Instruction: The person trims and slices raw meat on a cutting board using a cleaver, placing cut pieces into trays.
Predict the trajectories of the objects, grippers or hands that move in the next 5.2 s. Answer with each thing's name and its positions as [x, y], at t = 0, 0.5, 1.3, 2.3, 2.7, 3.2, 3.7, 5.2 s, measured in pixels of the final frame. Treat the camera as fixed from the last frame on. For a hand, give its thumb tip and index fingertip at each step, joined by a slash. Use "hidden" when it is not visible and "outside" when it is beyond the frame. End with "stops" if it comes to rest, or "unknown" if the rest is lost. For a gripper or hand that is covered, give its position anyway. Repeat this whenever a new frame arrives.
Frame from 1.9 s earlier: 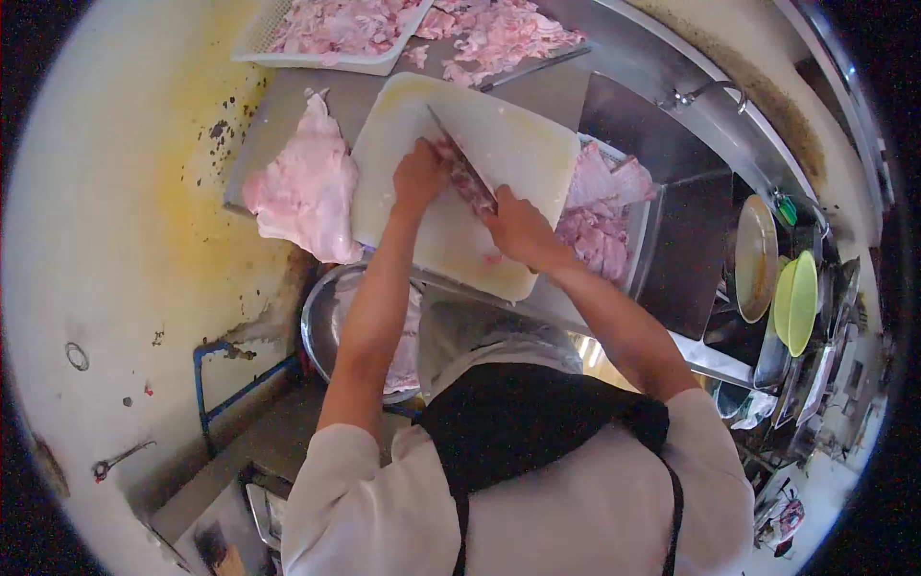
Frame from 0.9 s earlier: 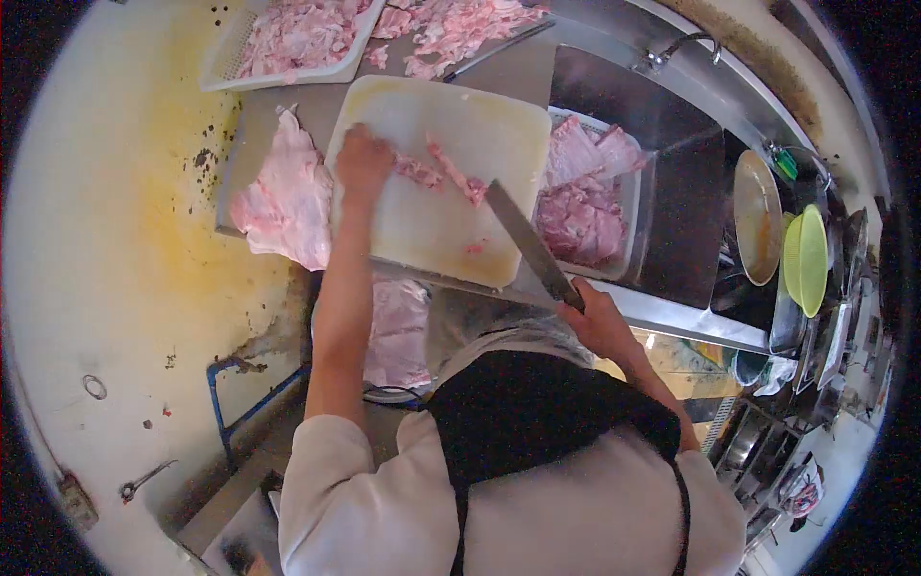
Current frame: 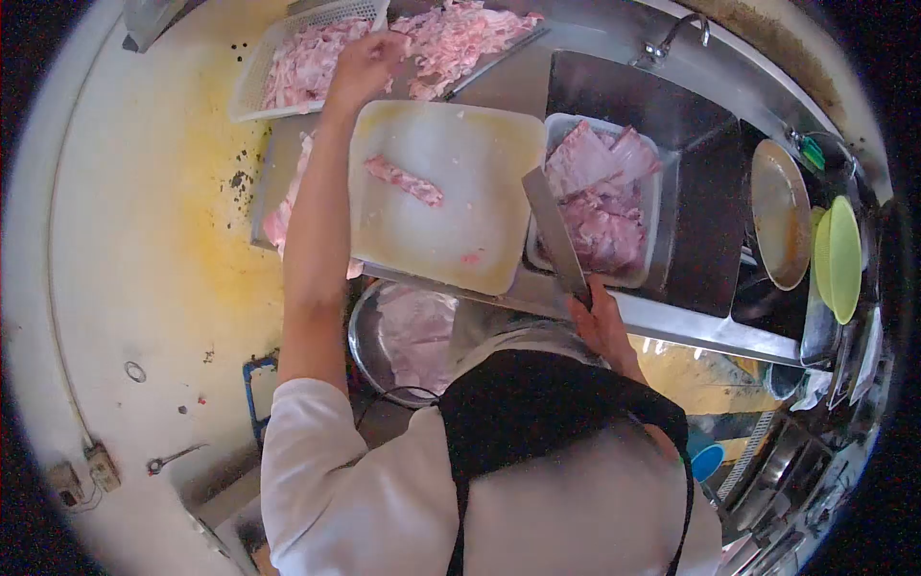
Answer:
steel cleaver: [555, 238] [555, 234] [560, 201] [543, 223] [540, 170] [540, 221] [521, 258] [486, 246]
narrow strip of pink meat: [404, 181] [423, 184] [528, 188] [524, 187] [522, 190] [498, 194] [482, 197] [446, 219]
left hand: [403, 55]/[402, 45] [403, 179]/[403, 165] [514, 196]/[516, 185] [515, 175]/[515, 180] [509, 172]/[512, 177] [474, 174]/[476, 176] [458, 162]/[454, 168] [442, 174]/[436, 179]
right hand: [570, 301]/[580, 287] [576, 294]/[583, 274] [564, 256]/[568, 244] [550, 276]/[554, 266] [538, 215]/[541, 219] [545, 272]/[546, 269] [538, 304]/[538, 305] [492, 296]/[500, 287]

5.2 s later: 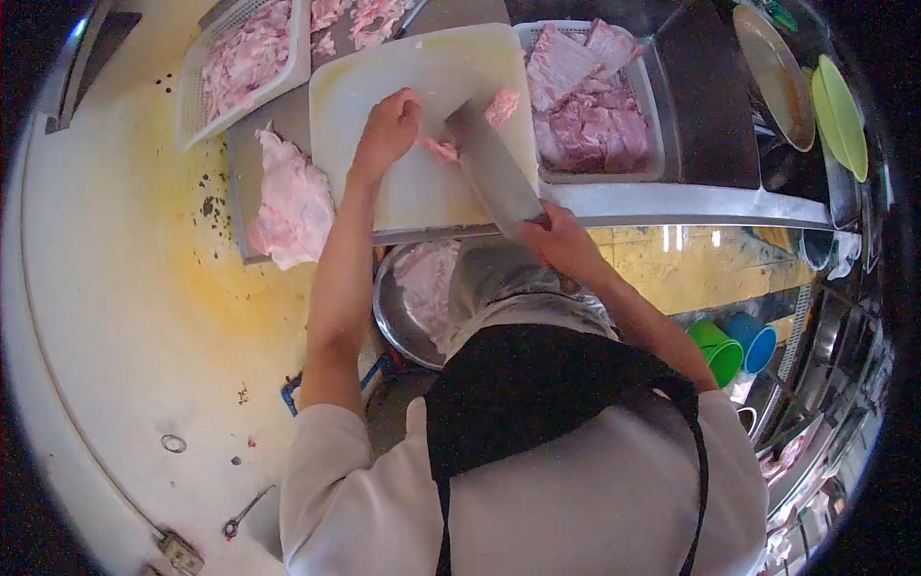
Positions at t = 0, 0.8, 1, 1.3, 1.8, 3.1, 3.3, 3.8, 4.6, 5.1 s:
steel cleaver: [495, 170] [566, 112] [570, 101] [520, 111] [489, 108] [569, 137] [600, 131] [604, 127] [496, 48] [520, 113]
narrow strip of pink meat: [443, 148] [483, 74] [487, 74] [474, 110] [467, 117] [483, 89] [483, 89] [482, 25] [471, 79] [461, 86]
left hand: [421, 106]/[415, 114] [479, 68]/[495, 70] [489, 79]/[482, 97] [456, 119]/[447, 110] [447, 106]/[449, 117] outside [455, 23]/[447, 15] [464, 5]/[465, 15] [468, 83]/[460, 83] [456, 88]/[456, 90]
right hand: [521, 223]/[525, 211] [569, 168]/[571, 173] [576, 160]/[578, 166] [549, 166]/[550, 152] [533, 151]/[534, 153] [611, 190]/[606, 178] [630, 184]/[628, 175] [623, 186]/[622, 188] [515, 91]/[520, 93] [554, 157]/[551, 159]

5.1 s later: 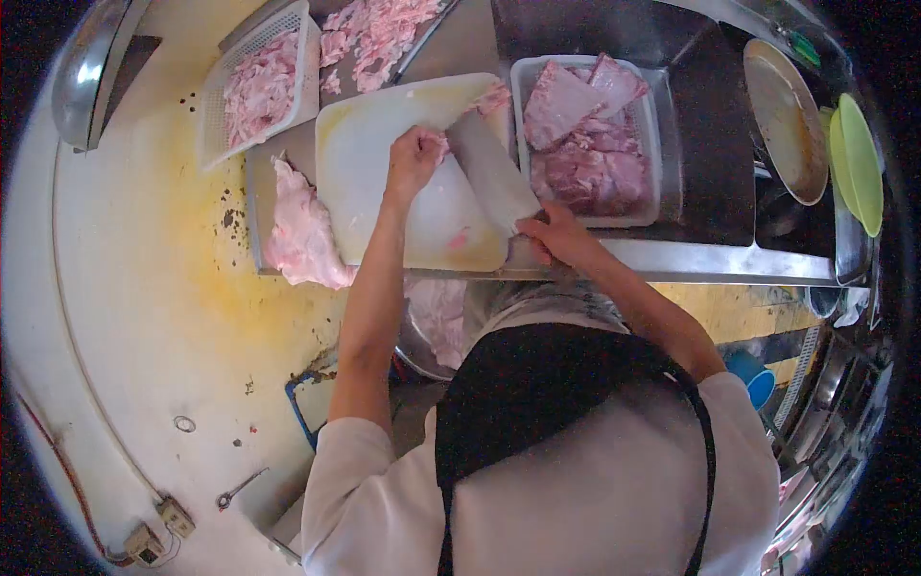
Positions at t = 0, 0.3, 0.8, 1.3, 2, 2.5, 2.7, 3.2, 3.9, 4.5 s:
steel cleaver: [491, 173] [459, 114] [495, 165] [454, 138] [440, 148] [450, 178] [425, 177] [468, 216] [660, 214] [567, 168]
narrow strip of pink meat: [442, 141] [443, 141] [445, 144] [475, 115] [468, 120] [459, 134] [456, 135] [459, 144] [484, 133] hidden
left hand: [438, 143]/[438, 144] [434, 145]/[433, 149] [414, 156]/[414, 149] [429, 163]/[434, 160] [421, 173]/[417, 174] [413, 187]/[407, 190] [417, 189]/[412, 191] [386, 200]/[389, 205] [488, 150]/[478, 138] [421, 191]/[418, 181]
right hand: [517, 219]/[520, 217] [480, 159]/[485, 159] [523, 218]/[525, 214] [475, 186]/[484, 186] [458, 198]/[468, 193] [486, 238]/[497, 220] [463, 228]/[470, 211] [511, 266]/[521, 244] [648, 276]/[654, 276] [579, 234]/[584, 220]

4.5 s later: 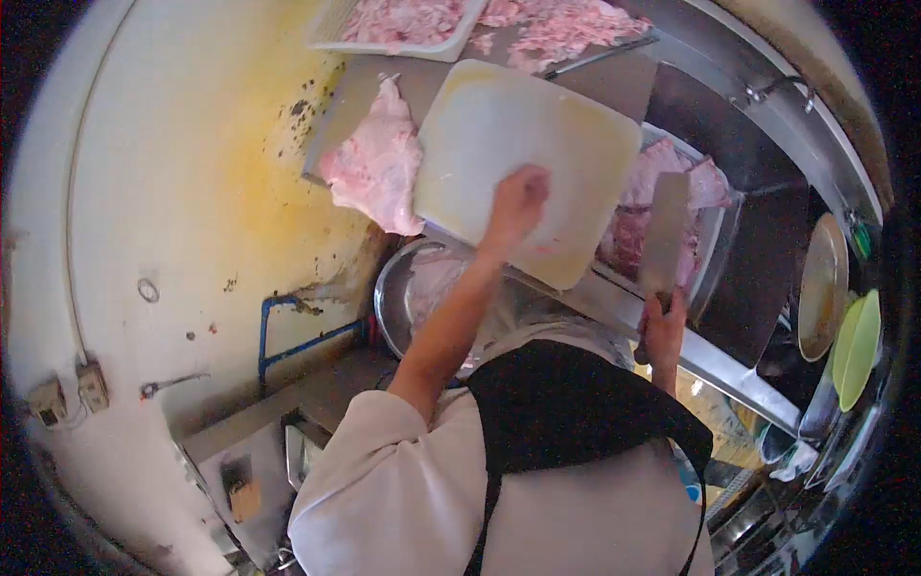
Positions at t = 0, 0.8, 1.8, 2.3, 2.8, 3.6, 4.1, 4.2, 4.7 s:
steel cleaver: [665, 238] [580, 214] [537, 253] [665, 297] [725, 289] [611, 178] [495, 141] [478, 126] [493, 135]
large slab of raw meat: [377, 163] [388, 162] [329, 139] [588, 207] [567, 260] [522, 197] [500, 189] [493, 188] [487, 196]
left hand: [542, 187]/[543, 177] [349, 154]/[328, 148] [181, 46]/[211, 8] unknown
right hand: [650, 295]/[655, 286] [575, 276]/[597, 259] [578, 319]/[585, 287] [675, 348]/[676, 321] [728, 324]/[734, 283] [620, 254]/[631, 227] [535, 182]/[543, 163] [518, 166]/[528, 149] [535, 179]/[545, 164]

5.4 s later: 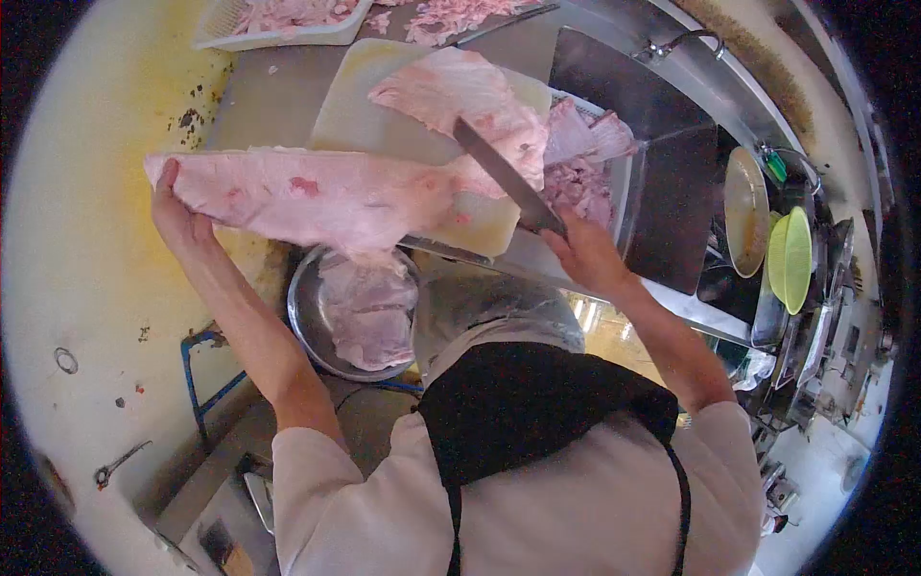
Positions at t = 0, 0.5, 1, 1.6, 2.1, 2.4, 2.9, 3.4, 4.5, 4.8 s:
steel cleaver: [508, 177] [499, 218] [575, 241] [625, 228] [585, 215] [517, 217] [512, 193] [529, 202] [529, 211] [492, 204]
large slab of raw meat: [302, 194] [288, 170] [321, 133] stops
pale sheet of fatty skin: [468, 108] [468, 108] [468, 108] [449, 93] [448, 61] [448, 159] [469, 159] [473, 155] [474, 143] [477, 145]
left hand: [171, 164]/[176, 156] [138, 100]/[142, 92] [357, 79]/[335, 53] [527, 130]/[514, 97] [378, 42]/[374, 46] [387, 207]/[382, 191] [435, 222]/[439, 192] [429, 203]/[428, 194] [430, 202]/[417, 163] [420, 216]/[410, 191]
right hand: [546, 235]/[556, 213] [542, 271]/[551, 253] [589, 305]/[597, 297] [622, 288]/[621, 285] [594, 276]/[598, 266] [557, 278]/[559, 259] [539, 253]/[544, 239] [551, 260]/[556, 247] [565, 271]/[567, 251] [535, 260]/[539, 237]

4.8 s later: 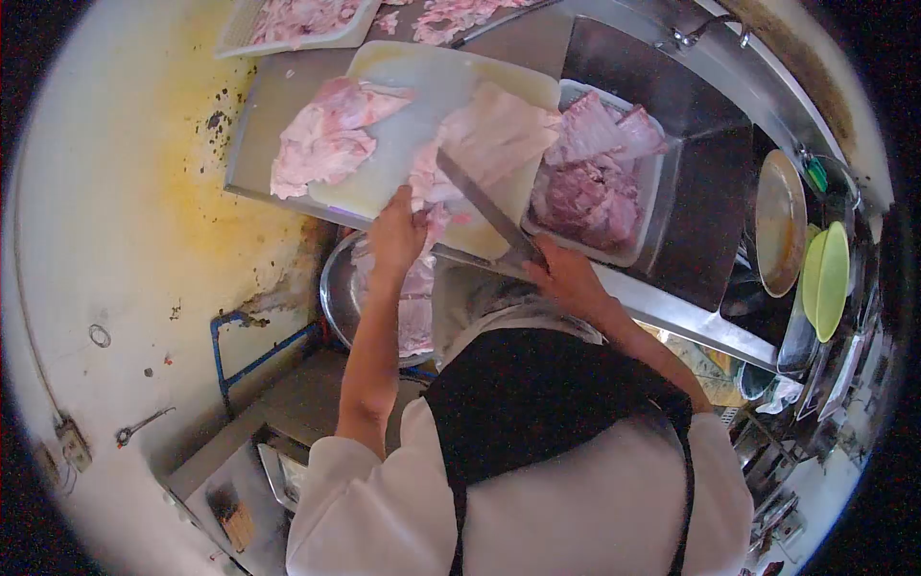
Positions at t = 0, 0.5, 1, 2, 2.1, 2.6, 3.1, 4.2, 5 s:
steel cleaver: [486, 207] [430, 171] [544, 212] [557, 228] [564, 237] [591, 249] [573, 223] [532, 207] [522, 183]
pale sheet of fatty skin: [482, 144] [487, 141] [485, 147] [488, 153] [490, 156] [508, 165] outside hidden hidden
left hand: [419, 216]/[409, 192] [408, 218]/[399, 191] [436, 168]/[417, 158] [446, 167]/[437, 150] [459, 175]/[456, 156] [514, 163]/[519, 137] outside [301, 199]/[309, 191] [303, 124]/[298, 115]
right hand: [528, 267]/[536, 242] [480, 227]/[484, 205] [573, 277]/[583, 261] [589, 283]/[596, 267] [592, 300]/[601, 291] [588, 312]/[597, 307] [580, 291]/[591, 286] [534, 272]/[543, 262] [536, 249]/[548, 227]

